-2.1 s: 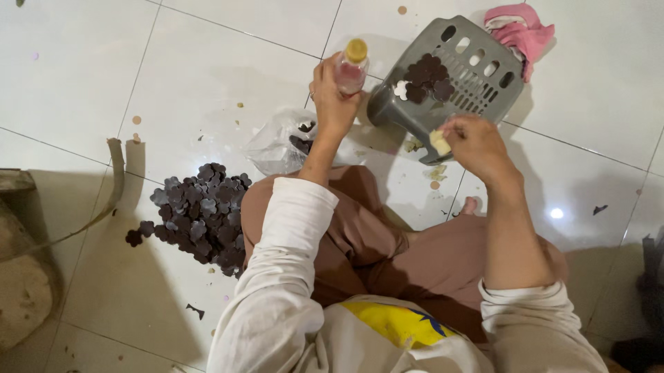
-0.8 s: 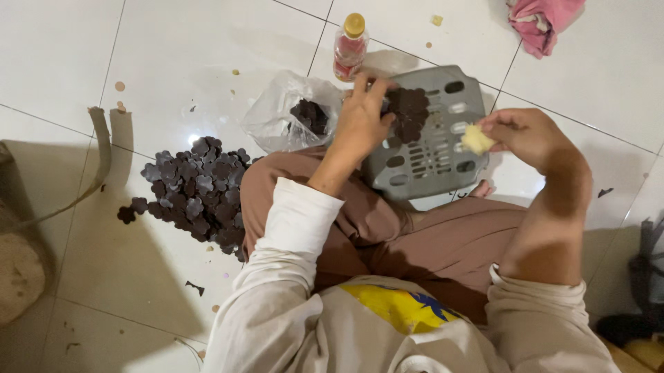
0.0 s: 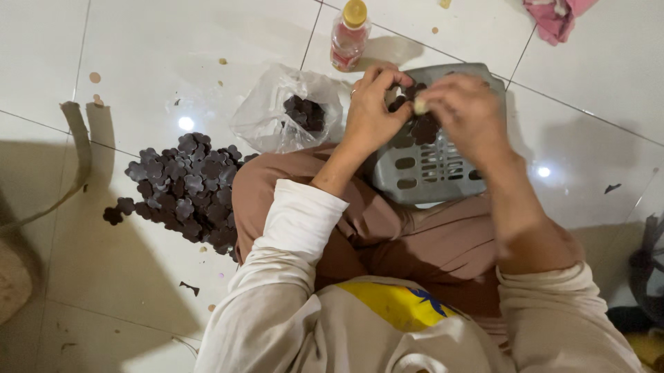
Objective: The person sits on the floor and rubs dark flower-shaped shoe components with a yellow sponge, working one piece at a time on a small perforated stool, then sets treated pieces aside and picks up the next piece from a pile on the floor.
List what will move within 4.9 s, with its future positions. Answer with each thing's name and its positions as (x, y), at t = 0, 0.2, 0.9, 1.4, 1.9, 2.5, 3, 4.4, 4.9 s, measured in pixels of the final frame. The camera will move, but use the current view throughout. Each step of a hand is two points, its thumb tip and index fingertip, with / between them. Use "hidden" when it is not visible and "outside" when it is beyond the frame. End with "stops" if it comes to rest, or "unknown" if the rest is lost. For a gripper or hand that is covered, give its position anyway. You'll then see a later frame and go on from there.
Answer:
yellow sponge: (421, 105) (431, 104) (419, 107) (423, 111) (430, 106) (490, 98) (473, 124) (450, 89) (435, 95)
left hand: (408, 107)/(406, 84) (410, 109)/(406, 87) (412, 107)/(406, 87) (408, 108)/(410, 88) (409, 117)/(405, 85) (415, 122)/(424, 109) (405, 143)/(409, 113) (426, 126)/(420, 85) (426, 127)/(419, 84)
right hand: (437, 97)/(432, 91) (434, 102)/(430, 100) (428, 107)/(422, 101) (431, 110)/(426, 104) (440, 105)/(430, 98) (488, 99)/(486, 87) (466, 125)/(459, 120) (447, 90)/(459, 83) (430, 99)/(442, 92)

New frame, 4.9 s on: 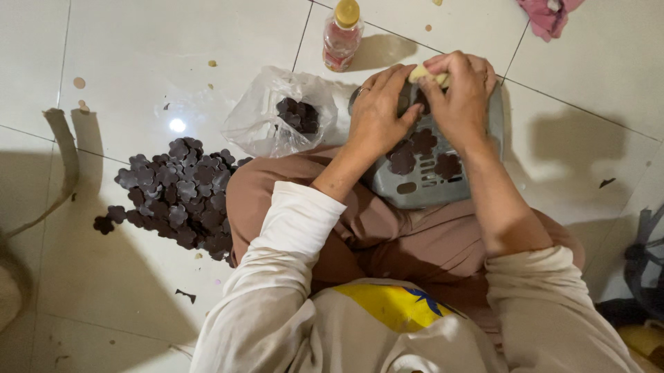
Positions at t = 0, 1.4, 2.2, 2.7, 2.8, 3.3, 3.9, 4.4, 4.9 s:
yellow sponge: (426, 76) (452, 72) (436, 87) (426, 94) (438, 90) (426, 98) (423, 103) (426, 98) (430, 95)
dark flower-shaped piece: (422, 100) (431, 110) (425, 116) (421, 118) (421, 118) hidden hidden (412, 108) (414, 108)
left hand: (418, 110)/(410, 64) (421, 121)/(426, 95) (411, 123)/(413, 122) (407, 124)/(410, 123) (409, 126)/(407, 127) (407, 118)/(405, 117) (409, 122)/(402, 123) stops
right hand: (422, 80)/(433, 73) (453, 74)/(464, 71) (443, 90)/(449, 84) (435, 101)/(436, 94) (450, 90)/(452, 84) (424, 103)/(428, 93) (422, 108)/(427, 99) (426, 102)/(426, 94) (430, 99)/(429, 92)

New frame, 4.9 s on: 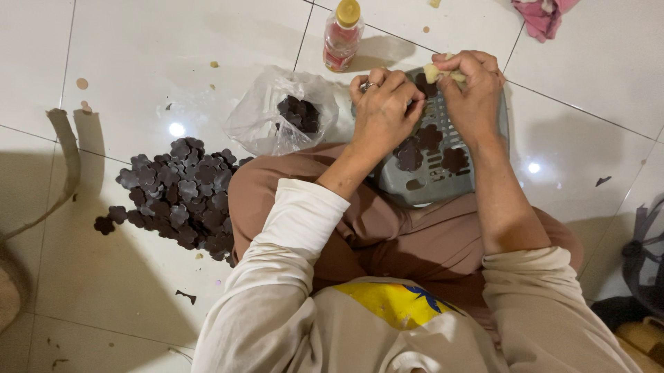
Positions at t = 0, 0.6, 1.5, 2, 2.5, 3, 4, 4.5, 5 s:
yellow sponge: (439, 74) (441, 71) (442, 70) (434, 77) (442, 71) (432, 80) (427, 84) (433, 71) (418, 71)
dark flower-shaped piece: (425, 85) (426, 84) (421, 85) (419, 89) (424, 90) (415, 90) (407, 80) (403, 75) (399, 70)
left hand: (421, 100)/(416, 102) (422, 99)/(416, 100) (417, 90)/(419, 73) (414, 92)/(413, 76) (416, 92)/(411, 83) (411, 86)/(406, 82) (407, 80)/(399, 82) (392, 75)/(383, 76) (394, 73)/(385, 76)
right hand: (439, 78)/(438, 71) (441, 75)/(440, 68) (442, 73)/(445, 67) (433, 79)/(431, 71) (445, 72)/(445, 64) (431, 85)/(433, 77) (423, 86)/(429, 76) (435, 67)/(444, 59) (421, 73)/(429, 66)

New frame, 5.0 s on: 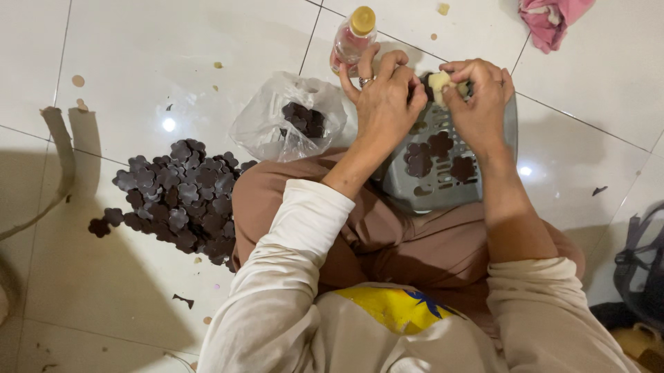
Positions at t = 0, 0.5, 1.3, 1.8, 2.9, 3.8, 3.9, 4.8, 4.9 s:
yellow sponge: (443, 86) (450, 94) (460, 132) (477, 119) (526, 83) (467, 125) (467, 123) (477, 112) (479, 111)
dark flower-shaped piece: (426, 86) (431, 106) hidden hidden hidden hidden hidden hidden hidden
dark flower-shaped piece: hidden hidden hidden hidden (379, 140) hidden hidden hidden (397, 127)
left hand: (421, 88)/(412, 91) (426, 104)/(418, 104) (173, 226)/(157, 219) (466, 192)/(468, 164) (474, 155)/(477, 141) (377, 121)/(373, 102) (375, 117)/(371, 97) (389, 122)/(397, 116) (400, 139)/(397, 128)
right hand: (446, 88)/(456, 82) (457, 93)/(467, 90) (471, 135)/(477, 130) (481, 115)/(491, 109) (538, 76)/(548, 70) (462, 147)/(464, 101) (461, 143)/(466, 101) (470, 123)/(477, 109) (472, 122)/(480, 107)

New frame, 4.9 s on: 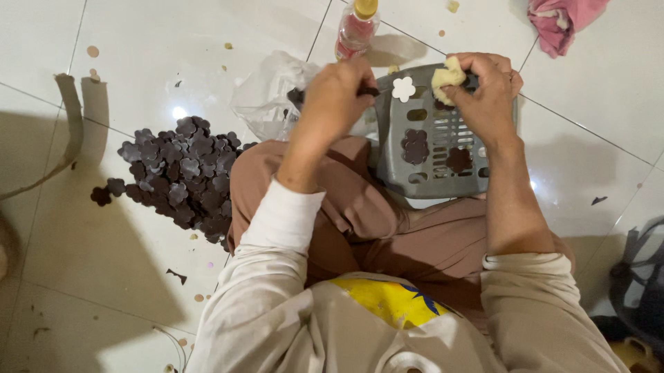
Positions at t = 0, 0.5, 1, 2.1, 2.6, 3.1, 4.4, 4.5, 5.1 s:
yellow sponge: (448, 80) (451, 77) (454, 74) (449, 65) (443, 95) (459, 66) (528, 49) (527, 54) (435, 86)
dark flower-shaped piece: (368, 91) (307, 117) hidden hidden hidden hidden hidden hidden hidden
clear plastic bag of dark pieces: (274, 98) (274, 98) (291, 95) stops
left hand: (367, 100)/(365, 87) (302, 128)/(309, 117) (309, 84)/(318, 62) (423, 97)/(418, 86) (422, 97)/(417, 88) (425, 99)/(420, 91) (444, 110)/(448, 90) (452, 100)/(449, 92) (422, 93)/(423, 79)
right hand: (442, 91)/(449, 76) (450, 84)/(456, 70) (456, 78)/(461, 69) (444, 74)/(458, 68) (444, 100)/(455, 89) (452, 76)/(468, 68) (530, 59)/(531, 45) (533, 60)/(530, 44) (441, 100)/(442, 85)

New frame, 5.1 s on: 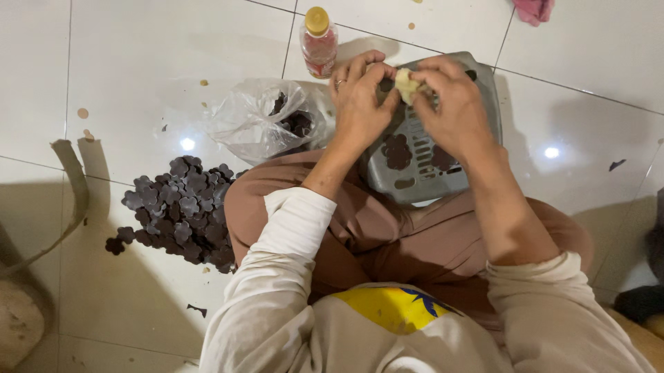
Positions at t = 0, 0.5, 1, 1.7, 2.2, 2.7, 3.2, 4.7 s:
yellow sponge: (407, 84) (409, 85) (405, 76) (414, 97) (411, 85) (439, 70) (410, 90) (458, 62)
left hand: (396, 93)/(394, 78) (391, 94)/(388, 70) (390, 95)/(385, 61) (394, 105)/(386, 66) (393, 107)/(388, 72) (390, 106)/(385, 75) (390, 103)/(387, 75) (401, 112)/(408, 83)
right hand: (416, 97)/(415, 82) (409, 96)/(412, 69) (406, 81)/(405, 74) (409, 101)/(419, 91) (408, 84)/(419, 82) (433, 65)/(437, 65) (411, 91)/(423, 85) (459, 48)/(471, 48)

